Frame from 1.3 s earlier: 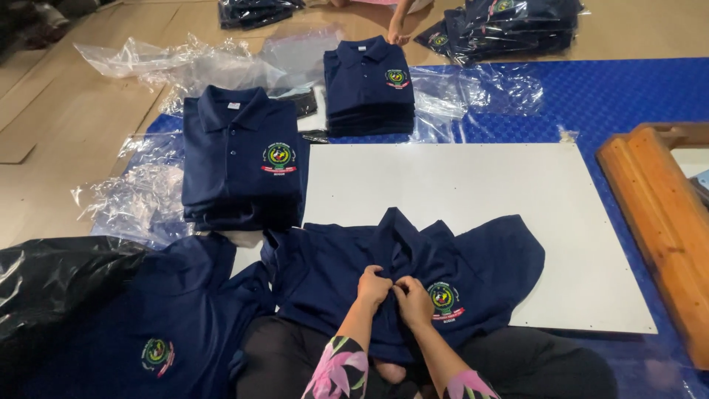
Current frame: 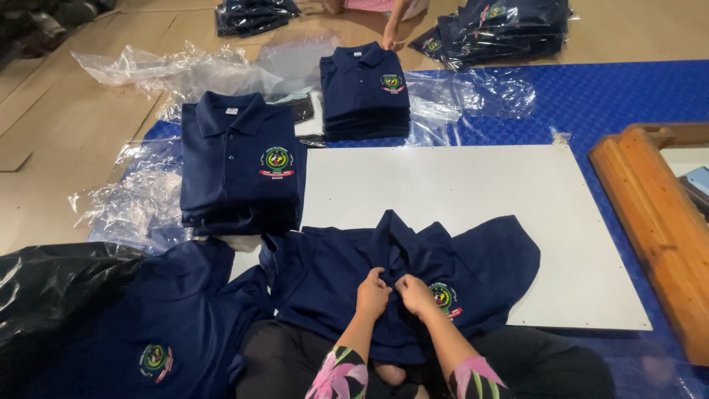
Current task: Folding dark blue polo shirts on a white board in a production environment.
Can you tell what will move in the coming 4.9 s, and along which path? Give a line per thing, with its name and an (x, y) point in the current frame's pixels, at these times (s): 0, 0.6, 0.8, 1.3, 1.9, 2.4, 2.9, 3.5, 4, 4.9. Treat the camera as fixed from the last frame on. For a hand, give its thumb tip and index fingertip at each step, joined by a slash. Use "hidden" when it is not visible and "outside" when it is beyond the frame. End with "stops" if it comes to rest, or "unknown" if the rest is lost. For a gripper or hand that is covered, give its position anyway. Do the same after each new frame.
navy polo shirt with chest emblem and white back lettering: (393, 287) (394, 286) (393, 289) (400, 288) (409, 285) (408, 287) (407, 285) (406, 283) (404, 310) (406, 313)
left hand: (389, 291)/(383, 272) (391, 301)/(394, 282) (394, 308)/(390, 282) (395, 336)/(399, 309) (386, 304)/(382, 278) (383, 304)/(370, 273) (411, 315)/(414, 290) (399, 320)/(405, 315) (433, 349)/(423, 347) (392, 299)/(385, 286)
right hand: (397, 282)/(397, 286) (395, 300)/(396, 280) (396, 301)/(401, 274) (417, 285)/(435, 255) (482, 261)/(475, 242) (465, 267)/(464, 246) (428, 283)/(425, 258) (423, 286)/(417, 259) (401, 307)/(413, 292) (431, 282)/(428, 277)

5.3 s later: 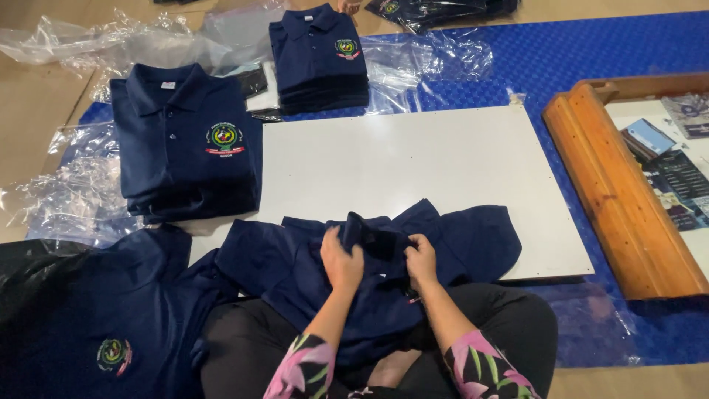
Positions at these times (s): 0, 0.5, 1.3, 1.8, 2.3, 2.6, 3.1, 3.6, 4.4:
left hand: (353, 247)/(337, 227) (381, 238)/(381, 227) (374, 214)/(367, 227) (393, 225)/(382, 233) (355, 247)/(338, 231) (348, 235)/(337, 233) (345, 230)/(346, 233) (326, 237)/(328, 235) (379, 271)/(366, 242)
right hand: (405, 250)/(404, 239) (410, 234)/(409, 238) (413, 244)/(412, 235) (395, 270)/(397, 254) (379, 233)/(380, 217) (384, 229)/(379, 223) (386, 246)/(386, 238) (398, 230)/(399, 226) (410, 228)/(406, 223)

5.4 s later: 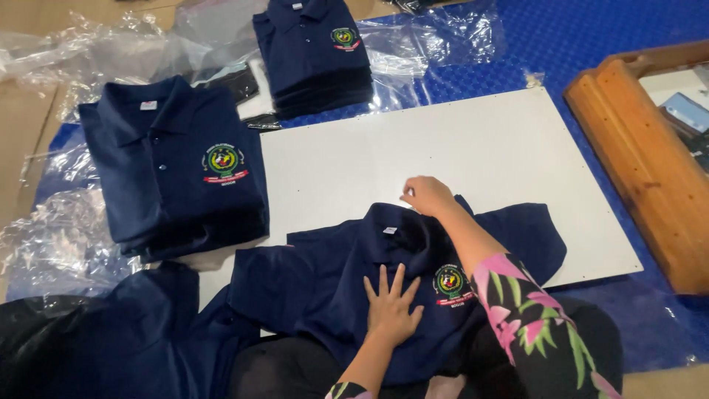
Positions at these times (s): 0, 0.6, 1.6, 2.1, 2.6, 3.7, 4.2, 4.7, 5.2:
navy polo shirt with chest emblem and white back lettering: (393, 288) (396, 285) (385, 274) (365, 268) (415, 192) (453, 191) (443, 210) (445, 203) (446, 200)
left hand: (423, 307)/(419, 277) (423, 306)/(418, 276) (403, 287)/(397, 301) (378, 301)/(371, 296) (396, 183)/(396, 180) (295, 243)/(292, 245) (280, 215)/(276, 221) (280, 203)/(274, 220) (302, 164)/(288, 167)
right hand: (401, 195)/(406, 195) (443, 198)/(436, 191) (423, 284)/(421, 285) (407, 245)/(401, 232) (485, 172)/(492, 154) (581, 223)/(597, 213) (555, 183)/(558, 184) (495, 149)/(502, 135) (481, 141)/(497, 125)

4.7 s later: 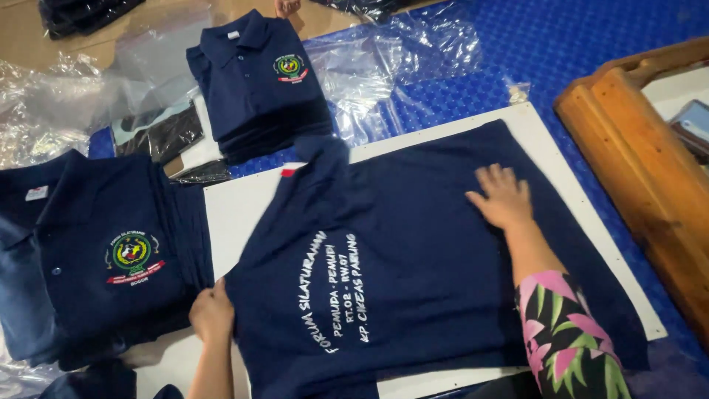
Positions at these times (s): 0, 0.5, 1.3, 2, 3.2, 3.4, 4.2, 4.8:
navy polo shirt with chest emblem and white back lettering: (415, 260) (419, 253) (403, 235) (410, 257) (406, 276) stops
left hand: (221, 276)/(220, 293) (251, 218)/(238, 222) (308, 303)/(282, 270) (265, 367)/(265, 366) outside/(281, 389) outside/(278, 388) outside/(269, 379) (251, 390)/(238, 384)
right hand: (470, 190)/(479, 170) (454, 180)/(473, 156) (482, 244)/(500, 211) (534, 304)/(544, 292) (590, 341)/(608, 318) (573, 318)/(594, 297) (553, 319)/(584, 293) (617, 348)/(632, 328)

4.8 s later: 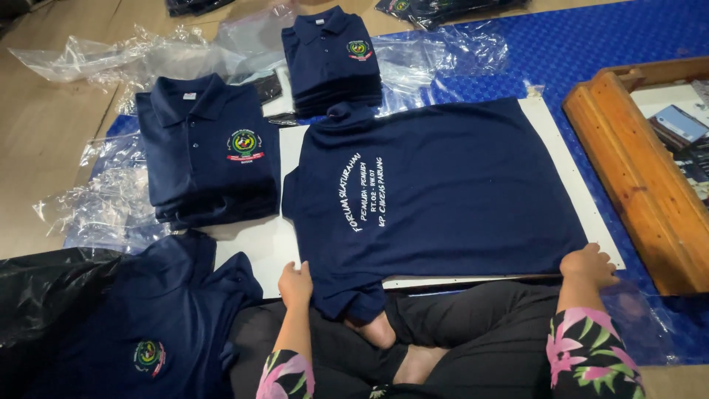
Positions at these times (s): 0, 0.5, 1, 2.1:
left hand: (304, 262)/(291, 263) (304, 268)/(301, 271) (327, 299)/(337, 285) (303, 238)/(300, 240)
right hand: (579, 259)/(593, 250) (589, 257)/(599, 253) (563, 277)/(570, 251) (566, 210)/(571, 224)

